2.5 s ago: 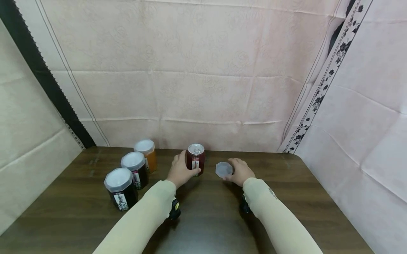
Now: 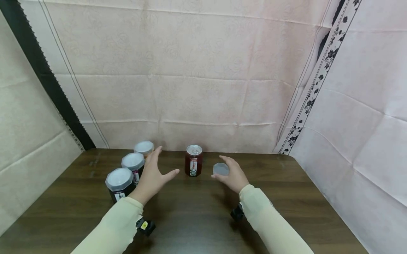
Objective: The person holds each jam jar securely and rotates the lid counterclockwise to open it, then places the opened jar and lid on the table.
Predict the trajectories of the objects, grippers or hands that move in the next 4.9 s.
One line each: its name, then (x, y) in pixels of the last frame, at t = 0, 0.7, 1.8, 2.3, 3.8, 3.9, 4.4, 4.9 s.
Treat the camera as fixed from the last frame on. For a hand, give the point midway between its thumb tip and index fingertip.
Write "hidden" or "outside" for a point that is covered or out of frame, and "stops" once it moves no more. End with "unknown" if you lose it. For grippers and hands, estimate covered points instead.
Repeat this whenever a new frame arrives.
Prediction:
left hand: (168, 158) (149, 161) (127, 171) (120, 173) (115, 185) (116, 185) (118, 186) (120, 186)
right hand: (214, 165) (209, 166) (201, 174) (195, 177) (177, 180) (175, 181) (167, 184) (160, 188)

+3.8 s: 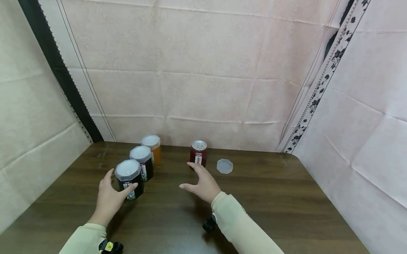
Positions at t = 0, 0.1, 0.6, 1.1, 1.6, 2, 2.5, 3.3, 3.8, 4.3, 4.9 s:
black jam jar with silver pull-tab top: (130, 182) (130, 182) (130, 182) (129, 181) (129, 181) (130, 182) (131, 181) (139, 180) (146, 180) (152, 181) (159, 183)
translucent octagonal plastic lid: (128, 169) (128, 169) (127, 169) (128, 169) (127, 169) (128, 170) (129, 169) (142, 171) (150, 172) (157, 173) (166, 176)
left hand: (123, 177) (124, 177) (126, 178) (128, 178) (128, 179) (128, 178) (130, 177) (139, 177) (146, 178) (150, 179) (157, 181)
right hand: (182, 174) (181, 174) (173, 178) (166, 181) (160, 182) (159, 182) unknown

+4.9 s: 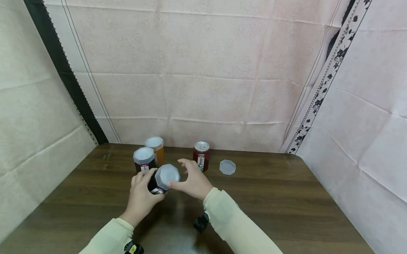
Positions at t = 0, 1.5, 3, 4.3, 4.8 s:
black jam jar with silver pull-tab top: (161, 182) (164, 183) (172, 187) (176, 193) (177, 195)
translucent octagonal plastic lid: (168, 176) (172, 179) (181, 183) (186, 188) (187, 190)
left hand: (160, 182) (166, 184) (175, 187) (178, 191) (179, 192)
right hand: (172, 171) (164, 179) (173, 185) (177, 191) (179, 193)

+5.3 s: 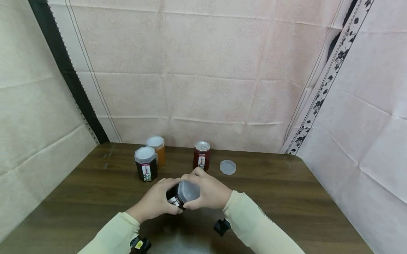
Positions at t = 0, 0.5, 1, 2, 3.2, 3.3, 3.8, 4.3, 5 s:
black jam jar with silver pull-tab top: (178, 195) (179, 197) (180, 200) (179, 209) (180, 215) (180, 215) (183, 213) (184, 214) (179, 208)
translucent octagonal plastic lid: (189, 191) (191, 193) (192, 194) (192, 200) (194, 204) (196, 204) (199, 202) (199, 202) (213, 187)
left hand: (181, 194) (182, 196) (183, 198) (182, 205) (182, 212) (183, 212) (186, 209) (186, 211) (180, 206)
right hand: (181, 193) (181, 194) (183, 198) (183, 205) (187, 210) (188, 210) (190, 206) (190, 208) (205, 191)

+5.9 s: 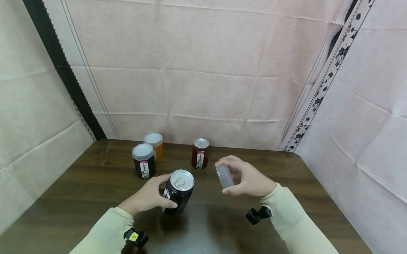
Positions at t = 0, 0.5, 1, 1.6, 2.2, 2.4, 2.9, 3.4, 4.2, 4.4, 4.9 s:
black jam jar with silver pull-tab top: (177, 192) (178, 188) (178, 184) (180, 179) (184, 177) (184, 176) (185, 174) (185, 174) (187, 170) stops
translucent octagonal plastic lid: (225, 176) (228, 175) (231, 173) (234, 171) stops
left hand: (177, 189) (176, 184) (177, 180) (178, 176) (181, 173) (182, 172) (183, 171) (182, 169) (185, 166) stops
right hand: (217, 179) (221, 176) (223, 172) (227, 171) stops

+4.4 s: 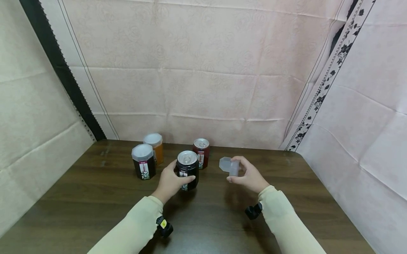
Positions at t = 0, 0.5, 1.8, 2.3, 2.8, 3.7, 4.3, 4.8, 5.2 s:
black jam jar with silver pull-tab top: (188, 171) (189, 170) (193, 166) (194, 166) (194, 166) (196, 166) (198, 166) stops
left hand: (186, 167) (187, 167) (192, 163) (192, 163) (192, 163) (195, 162) (198, 162) stops

